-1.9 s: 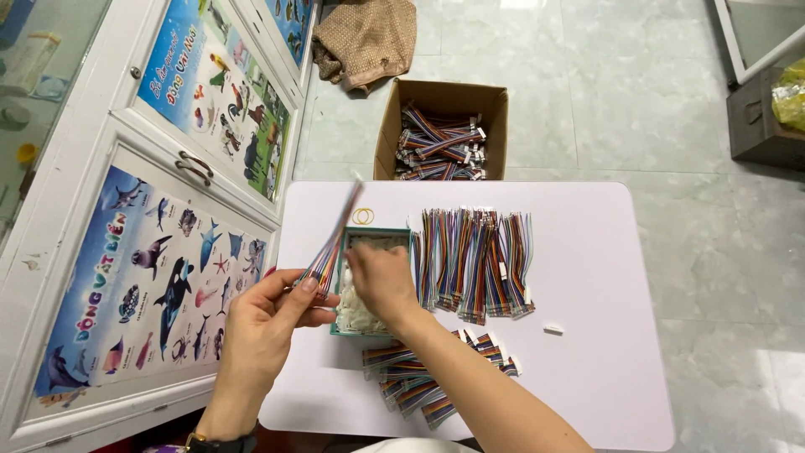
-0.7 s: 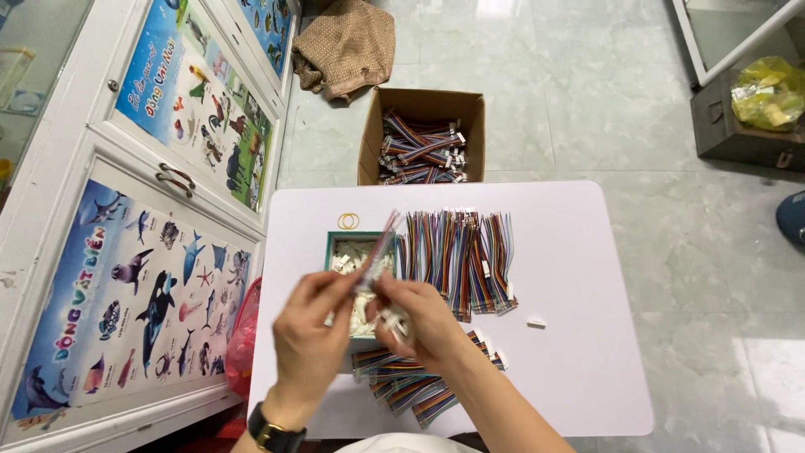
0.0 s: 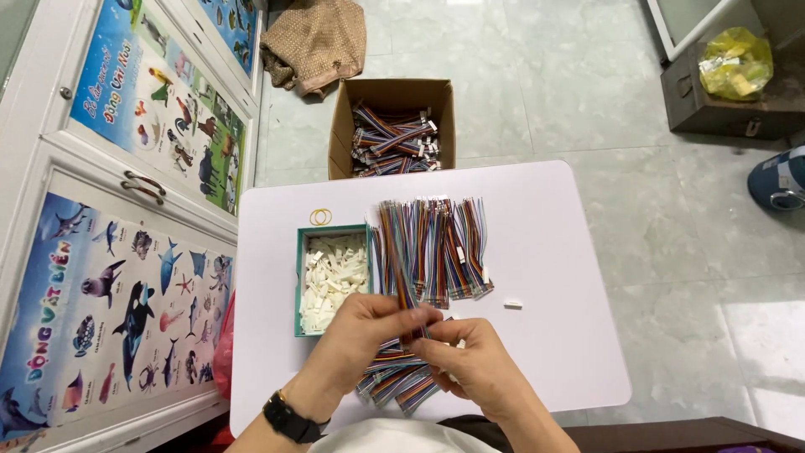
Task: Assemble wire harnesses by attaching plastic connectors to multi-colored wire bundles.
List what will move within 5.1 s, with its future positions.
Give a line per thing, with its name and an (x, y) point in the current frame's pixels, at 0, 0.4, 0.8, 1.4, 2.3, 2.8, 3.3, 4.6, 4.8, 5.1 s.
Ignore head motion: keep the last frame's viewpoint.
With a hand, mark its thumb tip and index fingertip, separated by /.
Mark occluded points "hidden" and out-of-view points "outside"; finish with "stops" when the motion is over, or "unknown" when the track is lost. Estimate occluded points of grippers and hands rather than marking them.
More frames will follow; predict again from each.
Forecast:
rainbow wire ribbon: (402, 277) (404, 321) (410, 380) (391, 365) (388, 377) (376, 378) (372, 380) (371, 372) (377, 362) (391, 348)
handful of white plastic connectors: (453, 357) (471, 348) (492, 338) (474, 350) (470, 376) (495, 374) (500, 375) (496, 370) (496, 365) (486, 364)
left hand: (421, 315)/(433, 315) (387, 263)/(406, 259) (447, 340)/(451, 345) (430, 324)/(442, 324) (433, 346)/(442, 350) (431, 375)/(432, 383) (432, 375)/(430, 387) (425, 372)/(422, 382) (430, 349)/(431, 361) (438, 315)/(444, 326)
right hand: (417, 347)/(414, 355) (421, 396)/(411, 403) (456, 309)/(444, 320) (464, 303)/(438, 293) (456, 331)/(442, 329) (459, 359)/(449, 351) (466, 365)/(452, 353) (458, 362)/(446, 349) (459, 348)/(441, 326) (464, 316)/(438, 318)

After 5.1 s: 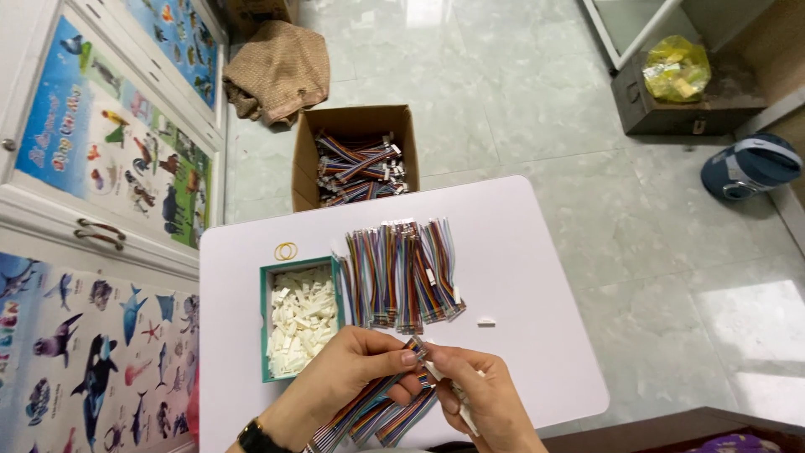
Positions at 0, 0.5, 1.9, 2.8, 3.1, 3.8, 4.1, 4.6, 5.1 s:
rainbow wire ribbon: (367, 396) (388, 388) (353, 413) (356, 406) (371, 398) (380, 400) (383, 392) (387, 404) hidden
handful of white plastic connectors: (467, 403) (459, 388) (482, 399) (487, 396) (471, 389) (473, 383) (475, 384) (499, 406) (504, 409)
left hand: (412, 358)/(421, 367) (423, 350)/(429, 359) (411, 402)/(413, 415) (417, 403)/(415, 414) (418, 399)/(408, 409) (422, 385)/(415, 411) (413, 384)/(405, 403) (410, 403)/(407, 411) (405, 311)/(393, 322)
right hand: (440, 354)/(415, 356) (441, 335)/(423, 339) (449, 390)/(435, 372) (445, 390)/(441, 380) (433, 397)/(434, 385) (440, 383)/(439, 373) (440, 380)/(439, 366) (463, 394)/(465, 395) (476, 403)/(479, 406)

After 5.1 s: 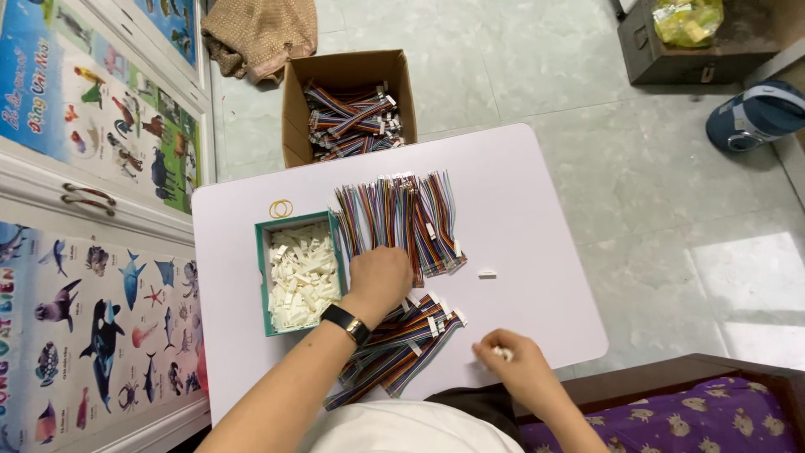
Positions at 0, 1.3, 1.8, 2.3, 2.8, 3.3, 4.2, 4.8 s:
rainbow wire ribbon: hidden (390, 272) (398, 343) (400, 348) (385, 339) (382, 327) (387, 337) (370, 352)
handful of white plastic connectors: (503, 354) (462, 332) (486, 310) (479, 294) (479, 301) (472, 306) (466, 322) (466, 337)
left hand: (404, 265)/(392, 276) (371, 228)/(391, 226) (426, 303)/(436, 309) (432, 301)/(441, 310) (420, 295)/(432, 301) (419, 293)/(431, 286) (394, 313)/(407, 318) (401, 317)/(412, 324)
right hand: (475, 349)/(478, 353) (420, 334)/(417, 339) (443, 274)/(431, 285) (439, 273)/(430, 284) (439, 275)/(418, 284) (432, 279)/(413, 280) (444, 273)/(423, 281) (437, 312)/(415, 294)

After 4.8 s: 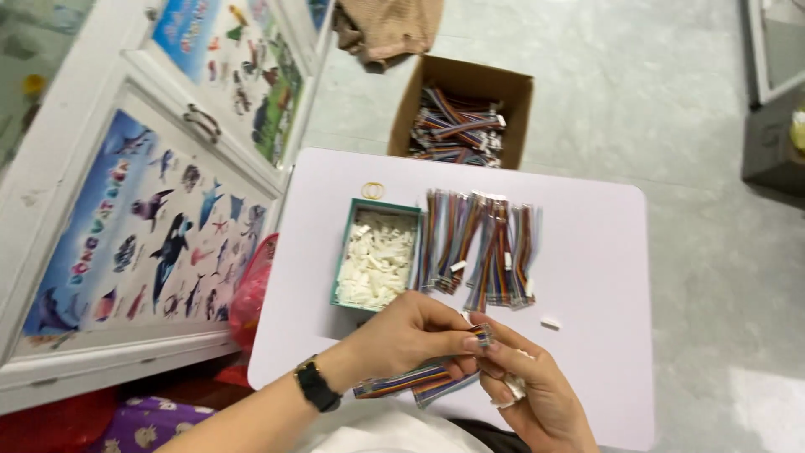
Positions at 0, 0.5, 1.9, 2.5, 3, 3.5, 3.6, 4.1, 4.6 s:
rainbow wire ribbon: (421, 362) (407, 361) (408, 357) (408, 356) (411, 357) (407, 359) (409, 369) (422, 359) (432, 346)
handful of white plastic connectors: (514, 384) (533, 389) (537, 388) (538, 393) (536, 384) (516, 373) (518, 376) (525, 375) (528, 387)
left hand: (475, 344)/(481, 355) (469, 367)/(465, 380) (469, 369)/(464, 377) (471, 366)/(467, 375) (476, 378)/(463, 384) (475, 370)/(464, 381) (470, 367)/(467, 387) (483, 354)/(476, 371) (474, 360)/(462, 369)
right hand: (494, 348)/(472, 321) (501, 361)/(479, 346) (499, 361)/(486, 349) (502, 365)/(490, 352) (494, 367)/(486, 355) (482, 366)/(477, 352) (486, 370)/(479, 353) (494, 359)/(488, 343) (499, 356)/(488, 340)

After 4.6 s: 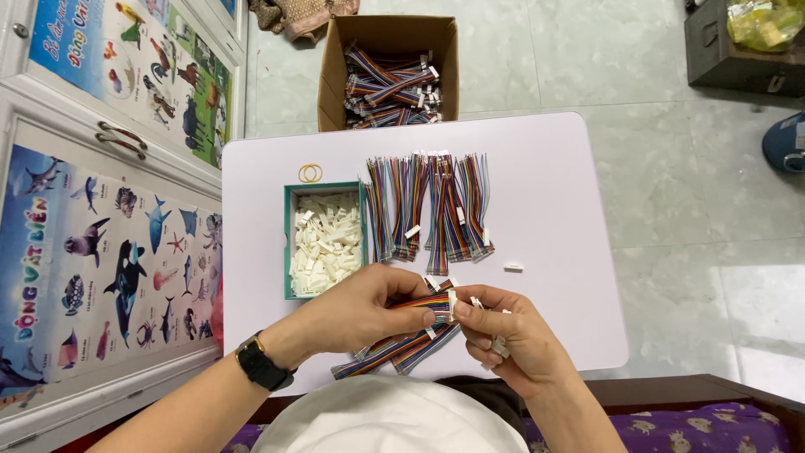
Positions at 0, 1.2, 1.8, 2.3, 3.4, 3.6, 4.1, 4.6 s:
handful of white plastic connectors: (497, 331) (488, 324) (485, 318) (481, 323) (535, 309) (536, 313) (531, 314) (549, 332)
bunch of wire harnesses with white connectors: (396, 341) (396, 341) (396, 341) (396, 341) (437, 305) (449, 285) (371, 58) (398, 80)
left hand: (431, 318)/(423, 329) (432, 325)/(431, 335) (434, 317)/(435, 330) (437, 306)/(431, 319) (423, 324)/(429, 289) (446, 311)/(451, 262) (388, 44)/(385, 51) (386, 89)/(400, 36)
right hand: (463, 308)/(452, 296) (455, 313)/(447, 301) (451, 308)/(447, 298) (454, 299)/(447, 289) (536, 273)/(524, 289) (533, 275)/(525, 291) (525, 281)/(515, 293) (519, 308)/(513, 319)

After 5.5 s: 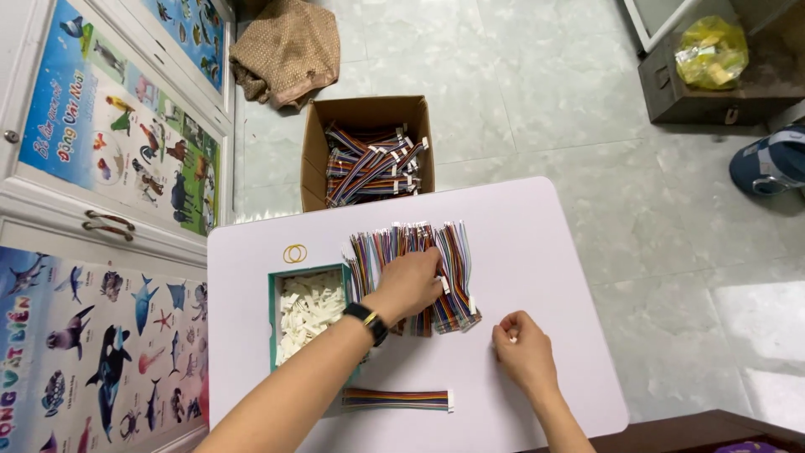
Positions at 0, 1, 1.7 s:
handful of white plastic connectors: (513, 337) (461, 375) (274, 343)
left hand: (433, 285)/(427, 278) (448, 335)/(461, 362) (257, 331)/(286, 307)
right hand: (497, 333)/(499, 333) (444, 371)/(443, 370) (300, 335)/(298, 283)

